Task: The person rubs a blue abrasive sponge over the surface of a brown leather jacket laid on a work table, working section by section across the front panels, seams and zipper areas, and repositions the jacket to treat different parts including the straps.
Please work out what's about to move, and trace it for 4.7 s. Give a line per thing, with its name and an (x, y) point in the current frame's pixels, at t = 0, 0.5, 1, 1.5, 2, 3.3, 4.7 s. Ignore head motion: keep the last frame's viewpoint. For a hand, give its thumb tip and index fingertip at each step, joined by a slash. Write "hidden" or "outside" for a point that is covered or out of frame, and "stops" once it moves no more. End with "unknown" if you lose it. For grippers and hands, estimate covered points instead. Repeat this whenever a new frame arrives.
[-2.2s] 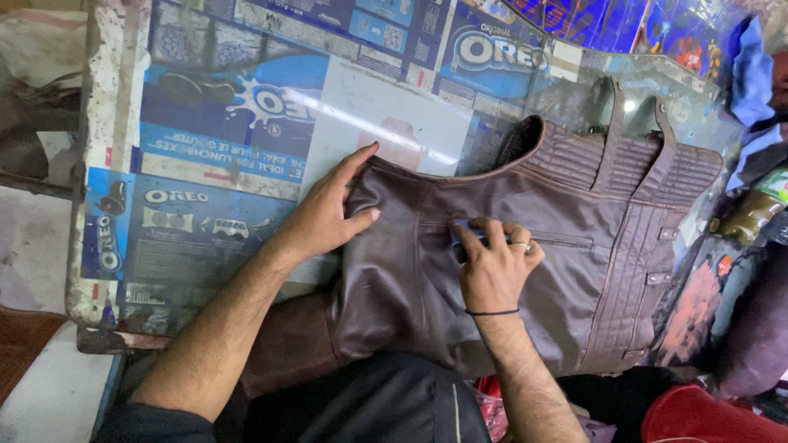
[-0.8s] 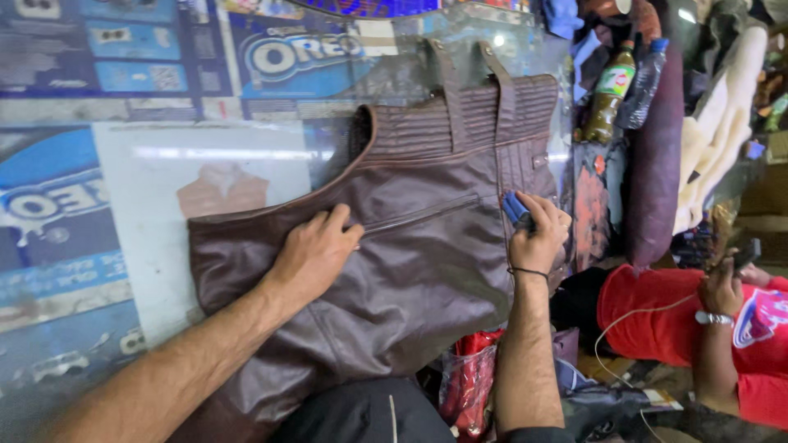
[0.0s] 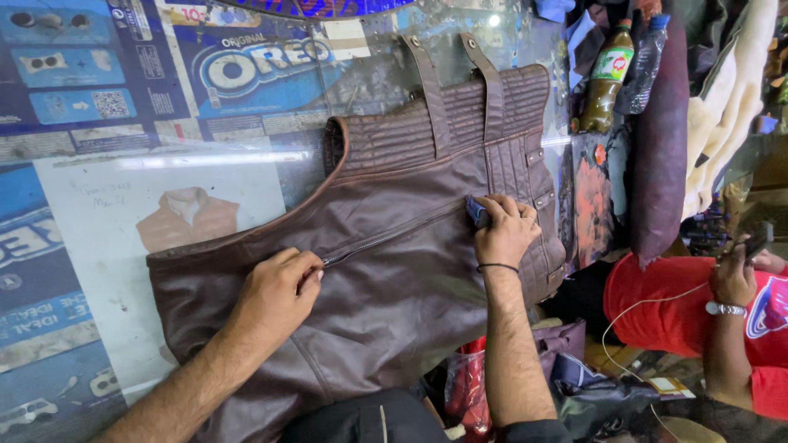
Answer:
blue abrasive sponge: (477, 212) (466, 212) (423, 229) (363, 256) (345, 252) (425, 237) (464, 211)
left hand: (317, 273)/(317, 266) (315, 280)/(311, 275) (320, 279)/(319, 274) (316, 288)/(323, 284) (307, 310)/(314, 299) (308, 252)/(306, 248) (306, 256)/(300, 247)
right hand: (482, 219)/(471, 199) (478, 216)/(465, 196) (443, 235)/(421, 220) (383, 260)/(358, 241) (365, 263)/(332, 241) (428, 242)/(413, 226) (473, 215)/(456, 201)

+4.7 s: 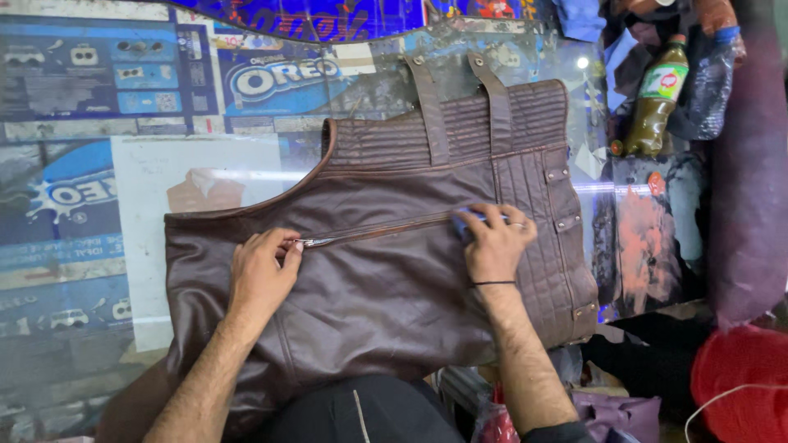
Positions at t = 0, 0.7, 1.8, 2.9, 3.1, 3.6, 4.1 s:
brown leather jacket: (382, 273) (395, 271) (379, 274) (397, 274) (399, 271) (402, 279) (392, 274)
blue abrasive sponge: (464, 224) (328, 241) (298, 209) (397, 196) (395, 188) (357, 213) (468, 190)
left hand: (300, 246)/(297, 237) (318, 214)/(312, 214) (253, 239)/(253, 182) (369, 142)/(358, 143) (364, 134)/(354, 140) (351, 138)/(343, 142) (345, 135)/(337, 138)
right hand: (475, 229)/(455, 212) (336, 250)/(316, 235) (315, 213)/(285, 198) (416, 213)/(399, 189) (393, 208)/(378, 187) (375, 227)/(355, 208) (458, 207)/(452, 189)

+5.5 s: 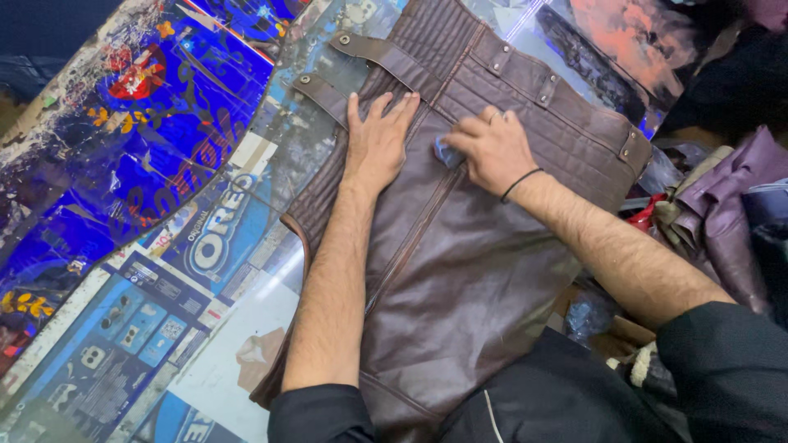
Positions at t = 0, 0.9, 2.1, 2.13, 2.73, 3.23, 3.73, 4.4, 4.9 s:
brown leather jacket: (456, 258) (454, 242) (428, 239) (427, 237) (390, 230) (403, 237) (381, 234) (363, 228) (350, 225)
blue abrasive sponge: (447, 151) (438, 148) (557, 164) (553, 158) (504, 107) (497, 108) (463, 68) (513, 70) outside
left hand: (400, 128)/(418, 85) (395, 118)/(400, 53) (300, 172)/(277, 156) (295, 163)/(273, 147) outside (256, 353)/(235, 385) (163, 343)/(131, 371) unknown
right hand: (476, 140)/(452, 129) (462, 139)/(438, 127) (555, 141)/(553, 119) (550, 134)/(547, 112) (499, 90)/(491, 74) (492, 87)/(485, 69) (459, 40)/(437, 18) (505, 60)/(504, 34) outside

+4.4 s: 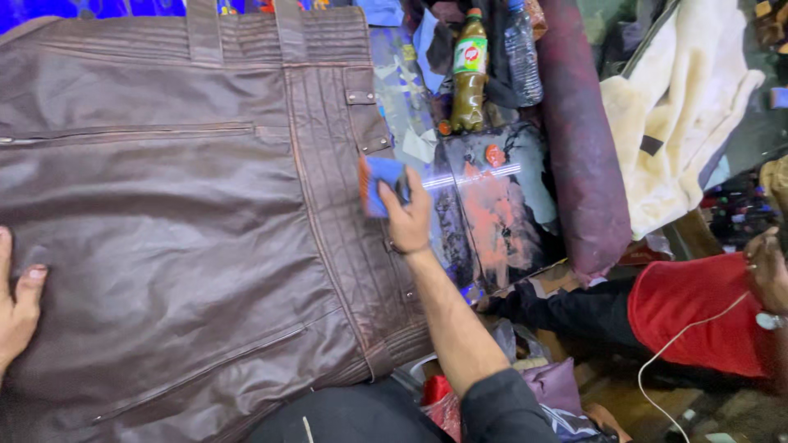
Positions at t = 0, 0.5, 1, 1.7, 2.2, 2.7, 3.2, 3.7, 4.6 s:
brown leather jacket: (188, 229) (185, 220) (185, 220) (185, 220) (185, 220) (185, 220) (185, 220) (192, 229) (198, 276)
blue abrasive sponge: (383, 186) (526, 175) (529, 163) (516, 182) (482, 189) (492, 210) (488, 196) (377, 280) (350, 314)
right hand: (379, 173)/(393, 156) (519, 162)/(528, 154) outside/(770, 191) (769, 202)/(750, 207) (488, 187)/(486, 176) (483, 203)/(499, 192) (492, 180)/(504, 183) (392, 275)/(385, 260) (372, 306)/(375, 284)

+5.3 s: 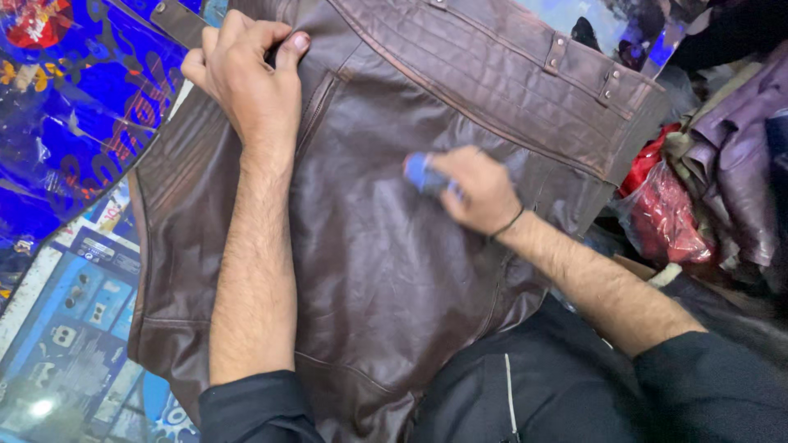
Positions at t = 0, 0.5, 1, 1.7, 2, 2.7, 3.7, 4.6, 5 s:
brown leather jacket: (376, 215) (382, 217) (384, 217) (381, 212) (394, 209) (391, 206) (369, 220) (364, 202) (362, 205)
blue abrasive sponge: (426, 174) (361, 165) (477, 152) (432, 89) (386, 245) (321, 245) (291, 228) (270, 297) (195, 296)
left hand: (305, 41)/(290, 40) (308, 41)/(295, 39) (261, 136)/(235, 125) (243, 161)/(212, 153) (212, 173)/(203, 174) (187, 176)/(184, 173) (176, 348)/(112, 358) (195, 309)/(158, 295) (185, 306)/(134, 285)
right hand: (448, 174)/(438, 148) (400, 147)/(383, 120) (488, 170)/(478, 151) (447, 103)/(435, 78) (420, 241)/(393, 228) (355, 232)/(329, 234) (321, 245)/(286, 248) (269, 295)/(258, 273) (206, 291)/(188, 283)

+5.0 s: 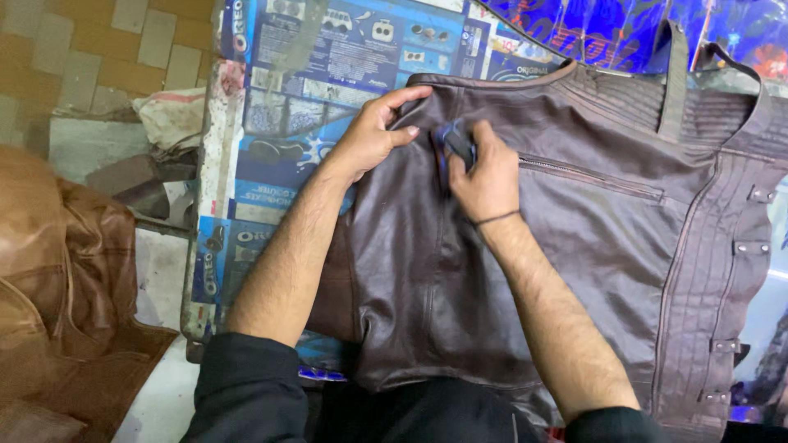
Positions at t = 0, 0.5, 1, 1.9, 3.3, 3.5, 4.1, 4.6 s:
brown leather jacket: (542, 252) (538, 263) (531, 248) (521, 258) (547, 249) (548, 250) (541, 253) (540, 254)
blue abrasive sponge: (453, 150) (502, 231) (463, 136) (532, 119) (453, 198) (458, 192) (440, 238) (409, 331)
left hand: (418, 137)/(433, 90) (378, 238)/(367, 219) (383, 373)/(332, 362) (399, 353)/(349, 343) (399, 350)/(347, 333) (398, 351)/(348, 334) (400, 349)/(354, 333) (401, 355)/(370, 332)
right hand: (459, 158)/(470, 142) (508, 238)/(504, 214) (468, 157)/(443, 151) (532, 111)/(553, 61) (466, 184)/(444, 180) (462, 206)/(438, 205) (449, 244)/(421, 241) (431, 317)/(401, 318)

